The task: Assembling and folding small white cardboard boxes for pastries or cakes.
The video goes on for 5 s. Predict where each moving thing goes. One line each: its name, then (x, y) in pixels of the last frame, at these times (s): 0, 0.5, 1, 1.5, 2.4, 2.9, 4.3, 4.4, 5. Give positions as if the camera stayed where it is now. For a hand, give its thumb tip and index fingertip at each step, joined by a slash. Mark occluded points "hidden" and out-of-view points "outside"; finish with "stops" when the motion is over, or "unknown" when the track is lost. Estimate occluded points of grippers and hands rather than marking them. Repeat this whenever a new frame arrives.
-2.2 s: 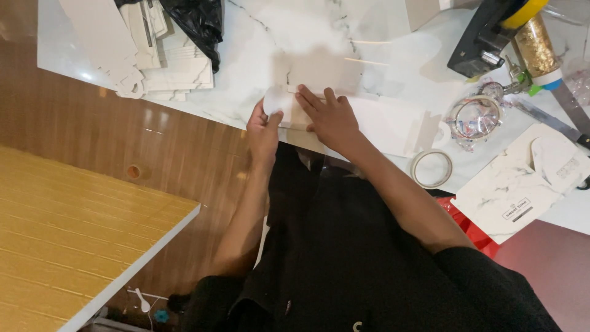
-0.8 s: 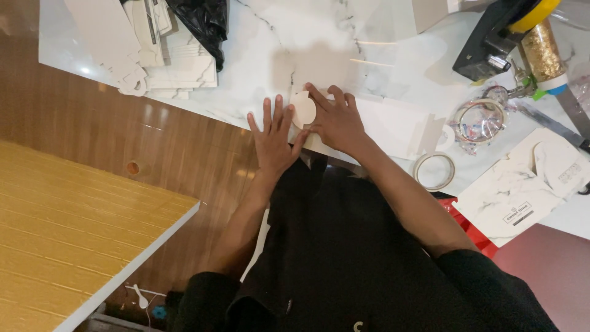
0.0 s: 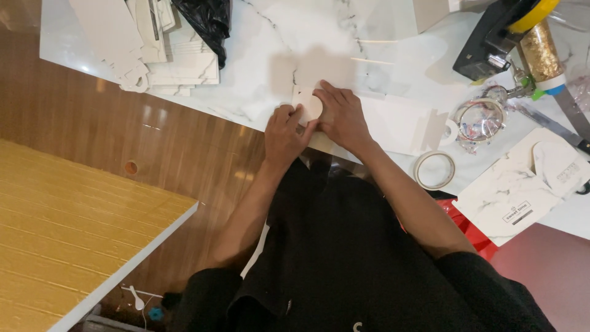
white cardboard box with handle and clear sides: (369, 123) (368, 119) (368, 118) (337, 105) (339, 95) (333, 86) (339, 92) (346, 92) (349, 95)
left hand: (318, 120)/(302, 107) (303, 115)/(299, 100) (308, 115)/(299, 91) (272, 89)/(255, 64) (321, 112)/(325, 92) (351, 128)/(337, 106) (278, 60)/(270, 61) (295, 69)/(288, 61) (340, 108)/(331, 77)
right hand: (311, 126)/(316, 94) (312, 127)/(311, 94) (314, 122)/(309, 95) (355, 94)/(350, 72) (426, 121)/(424, 114) (375, 116)/(392, 100) (396, 131)/(408, 117) (405, 124)/(412, 111) (376, 106)/(382, 96)

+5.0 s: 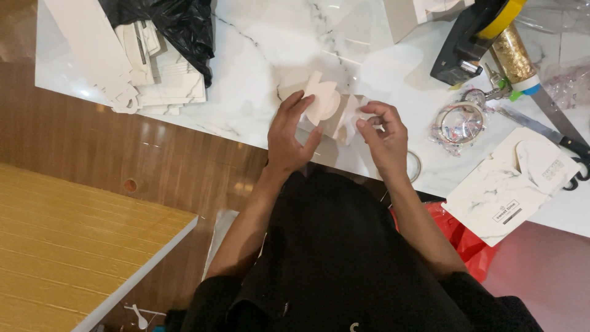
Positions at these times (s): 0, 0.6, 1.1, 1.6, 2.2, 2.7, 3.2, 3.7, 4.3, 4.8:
white cardboard box with handle and clear sides: (332, 113) (329, 113) (329, 112) (323, 107) (323, 119) (324, 119) (322, 121) (319, 123) stops
left hand: (324, 126)/(313, 97) (319, 118)/(313, 102) (317, 117)/(313, 102) (324, 110)/(320, 105) (315, 123)/(313, 121) (321, 122)/(314, 119) (318, 123)/(310, 120) (318, 120)/(319, 107) (319, 120)/(317, 118) (316, 119)/(312, 118)
right hand: (359, 121)/(364, 111) (342, 118)/(352, 101) (341, 117)/(353, 100) (338, 123)/(344, 105) (388, 102)/(408, 87) (345, 113)/(342, 100) (326, 141)/(338, 105) (322, 146)/(333, 111) (324, 140)/(332, 113) (322, 142)/(317, 125)

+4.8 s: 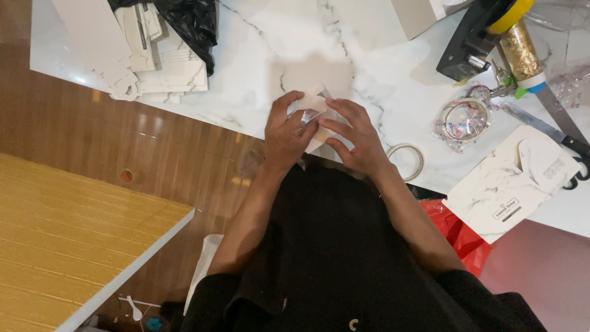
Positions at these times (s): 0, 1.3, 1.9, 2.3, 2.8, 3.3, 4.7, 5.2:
left hand: (318, 114)/(314, 113) (321, 118)/(319, 116) (323, 119)/(315, 118) (315, 118)/(314, 115) (311, 118)/(311, 117) (310, 119)/(309, 118) (319, 136)/(315, 115) (323, 130)/(319, 123)
right hand: (324, 138)/(319, 121) (322, 120)/(326, 118) (328, 113)/(331, 117) (335, 109)/(336, 110) (334, 150)/(351, 70) (319, 146)/(324, 93) (327, 125)/(329, 123) (326, 127)/(329, 127)

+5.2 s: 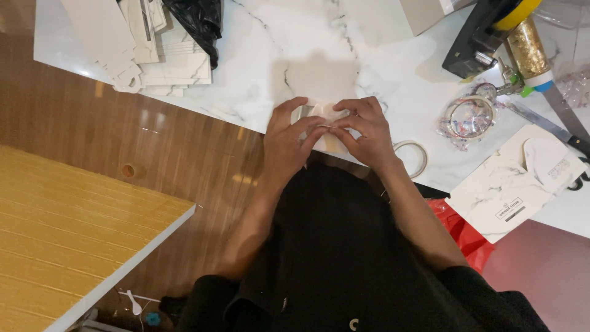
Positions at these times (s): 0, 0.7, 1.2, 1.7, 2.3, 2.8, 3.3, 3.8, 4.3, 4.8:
white cardboard box with handle and clear sides: (324, 125) (325, 124) (325, 122) (329, 118) (332, 124) (335, 122) (334, 120) (337, 122) (336, 124) (342, 110)
left hand: (327, 128)/(323, 121) (321, 123)/(315, 123) (319, 119)/(317, 124) (330, 121)/(320, 121) (313, 118)/(311, 113) (321, 114)/(320, 117) (318, 112)/(314, 101) (323, 104)/(312, 96) (312, 102)/(307, 90) (333, 128)/(319, 127)
right hand: (330, 125)/(332, 125) (338, 119)/(344, 122) (339, 120)/(357, 110) (344, 116)/(347, 128) (338, 120)/(348, 122) (337, 117)/(343, 123) (331, 120)/(336, 122) (329, 125)/(335, 127) (328, 130)/(331, 128) (340, 117)/(341, 101)

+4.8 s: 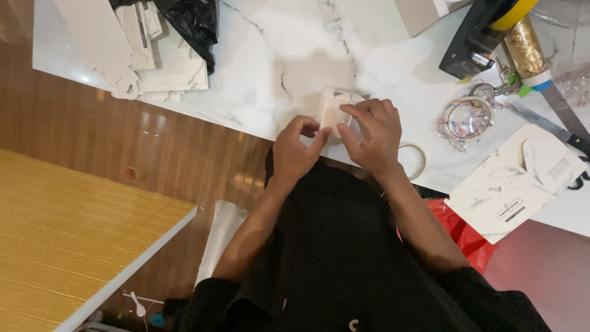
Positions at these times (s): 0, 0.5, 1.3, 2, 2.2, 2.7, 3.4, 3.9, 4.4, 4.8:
white cardboard box with handle and clear sides: (339, 113) (345, 121) (346, 119) (343, 122) (341, 124) (342, 126) outside outside outside outside
left hand: (331, 130)/(317, 129) (326, 110)/(316, 99) (333, 114)/(324, 99) (331, 104)/(323, 93) (327, 101)/(320, 88) (346, 157)/(335, 87) (356, 1)/outside outside unknown
right hand: (337, 119)/(338, 103) (339, 118)/(353, 114) (344, 113)/(349, 115) (336, 124)/(339, 123) (335, 126)/(339, 124) (341, 123)/(346, 120) (370, 114)/(383, 93) (360, 117)/(383, 88) (359, 119)/(383, 88) (355, 127)/(380, 94)

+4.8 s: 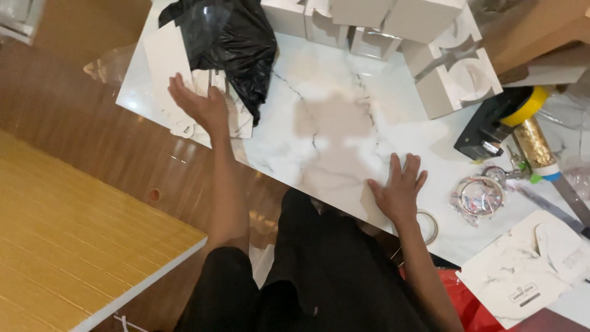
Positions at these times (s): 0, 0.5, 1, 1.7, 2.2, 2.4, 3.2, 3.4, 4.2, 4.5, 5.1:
flat white cardboard box blank with handle: (171, 72) (171, 72) (173, 90) (237, 144) (340, 170) (338, 163) (323, 170) (322, 150) (322, 142) (321, 131) (326, 127)
left hand: (215, 88)/(181, 73) (201, 96)/(179, 101) (212, 135)/(196, 124) (260, 188)/(267, 183) (292, 176)/(300, 163) (301, 154)/(304, 138) (314, 168)/(319, 140) (304, 113)/(298, 106) (315, 180)/(318, 171) (326, 174)/(311, 149) (337, 169)/(305, 132)
right hand: (370, 180)/(395, 155) (370, 181)/(396, 156) (371, 182)/(397, 157) (379, 177)/(377, 160) (354, 182)/(357, 169) (349, 198)/(352, 177) (350, 184)/(353, 180) (360, 186)/(363, 182) (359, 194)/(355, 174) (352, 172)/(361, 163) (343, 170)/(360, 147)

